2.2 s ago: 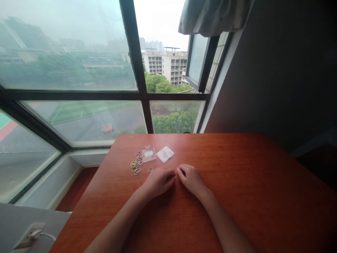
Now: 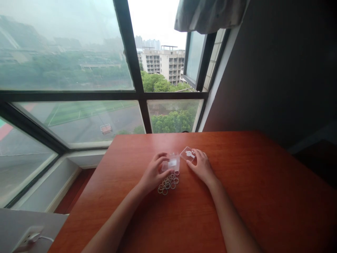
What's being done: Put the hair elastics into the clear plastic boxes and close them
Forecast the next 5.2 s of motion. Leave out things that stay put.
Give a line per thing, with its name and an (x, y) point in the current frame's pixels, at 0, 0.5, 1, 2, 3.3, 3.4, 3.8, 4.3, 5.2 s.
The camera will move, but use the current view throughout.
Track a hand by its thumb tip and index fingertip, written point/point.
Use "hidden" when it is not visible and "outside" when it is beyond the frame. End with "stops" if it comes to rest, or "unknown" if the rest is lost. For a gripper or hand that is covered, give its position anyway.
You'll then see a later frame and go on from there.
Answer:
clear plastic box: (172, 163) (163, 160) (166, 162) stops
clear plastic lid with white label: (188, 155) (182, 159) stops
left hand: (172, 170)/(171, 163) (164, 166)/(163, 157) (169, 170)/(166, 160) (164, 184)/(164, 185) (165, 182)/(165, 182) (165, 182)/(166, 182) (166, 181)/(168, 181) (163, 183)/(164, 182) (169, 181)/(171, 179)
right hand: (189, 160)/(191, 150) (188, 167)/(181, 158) (186, 169)/(177, 158) (180, 178)/(176, 181) (180, 184)/(178, 181) (180, 183)/(178, 181) (178, 183)/(174, 180) (181, 178)/(180, 179) (180, 181)/(177, 181)

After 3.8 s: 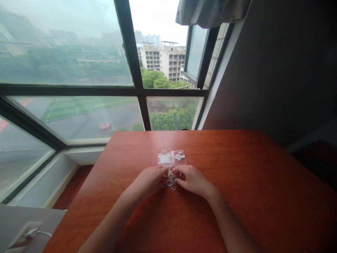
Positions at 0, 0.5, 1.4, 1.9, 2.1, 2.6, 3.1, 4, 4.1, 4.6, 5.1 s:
left hand: (165, 179)/(167, 178) (162, 181)/(163, 180) (168, 178)/(170, 177) (164, 176)/(162, 179) (162, 178)/(162, 180) (160, 174)/(159, 176) (161, 171)/(164, 167) (161, 173)/(164, 172) (161, 174)/(163, 173) (161, 174)/(164, 172) (160, 170)/(163, 169)
right hand: (177, 180)/(173, 177) (180, 176)/(179, 176) (179, 178)/(175, 179) (177, 177)/(176, 179) (177, 176)/(176, 178) (183, 173)/(182, 174) (182, 170)/(178, 165) (183, 168)/(179, 166) (182, 167)/(180, 168) (183, 168)/(179, 165) (170, 186)/(170, 186)

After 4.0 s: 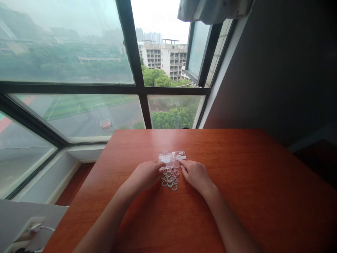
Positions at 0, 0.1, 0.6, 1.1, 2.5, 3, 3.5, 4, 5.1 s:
left hand: (161, 171)/(165, 171) (161, 172)/(164, 171) (162, 172)/(165, 170) (161, 168)/(163, 168) (158, 157)/(159, 157) (159, 158)/(161, 158) (169, 166)/(170, 166) (165, 163)/(166, 165) (160, 159)/(161, 159)
right hand: (183, 166)/(180, 165) (183, 166)/(181, 166) (183, 167)/(180, 164) (171, 185)/(170, 184) (172, 172)/(171, 173) (171, 175)/(170, 174) (174, 167)/(175, 169) (174, 168)/(173, 168) (173, 176)/(172, 177)

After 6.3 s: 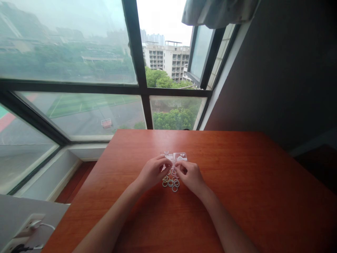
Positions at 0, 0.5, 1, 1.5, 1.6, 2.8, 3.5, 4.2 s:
left hand: (170, 167)/(172, 169) (160, 159)/(161, 160) (160, 159)/(160, 159) (160, 159)/(161, 160) (160, 159)/(162, 160) (172, 169)/(172, 171) (159, 157)/(160, 158) (162, 160)/(164, 159)
right hand: (176, 168)/(175, 169) (178, 175)/(175, 176) (179, 180)/(174, 182) (180, 179)/(175, 180) (180, 181)/(175, 182) (177, 169)/(177, 170) (177, 178)/(173, 180) (177, 175)/(176, 176)

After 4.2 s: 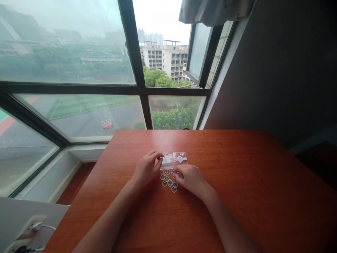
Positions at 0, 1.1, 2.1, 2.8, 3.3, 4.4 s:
left hand: (161, 160)/(163, 159) (171, 170)/(173, 171) (160, 158)/(162, 158) (166, 165)/(170, 164) (168, 167)/(170, 169) (159, 158)/(161, 157)

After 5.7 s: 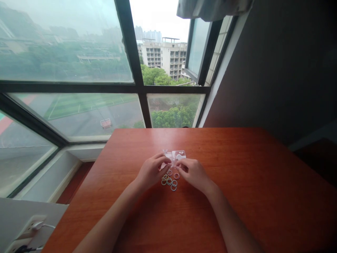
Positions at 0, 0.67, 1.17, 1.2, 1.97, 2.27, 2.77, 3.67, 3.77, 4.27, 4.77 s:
pink hair elastic: hidden hidden hidden hidden (175, 174) (176, 175) (175, 164) (169, 154) (169, 154) (169, 154) hidden
pink hair elastic: (176, 176) (176, 176) (176, 176) (176, 176) (176, 176) (176, 176) (176, 176) (176, 176) (176, 176) (178, 175) (174, 163)
left hand: (168, 164)/(170, 165) (167, 165)/(168, 167) (172, 167)/(173, 168) (172, 167)/(173, 168) (165, 155)/(165, 156) (165, 153)/(166, 154) (168, 157)/(170, 156) (164, 155)/(164, 156) (165, 155)/(165, 156) (163, 156)/(165, 155) (170, 163)/(172, 164)
right hand: (178, 168)/(177, 169) (178, 168)/(177, 168) (178, 167)/(176, 168) (178, 167)/(176, 168) (178, 172)/(177, 174) (178, 174)/(178, 176) (177, 168)/(178, 169) (179, 169)/(177, 170) (178, 171)/(176, 172) (181, 174)/(180, 176) (178, 166)/(178, 167)

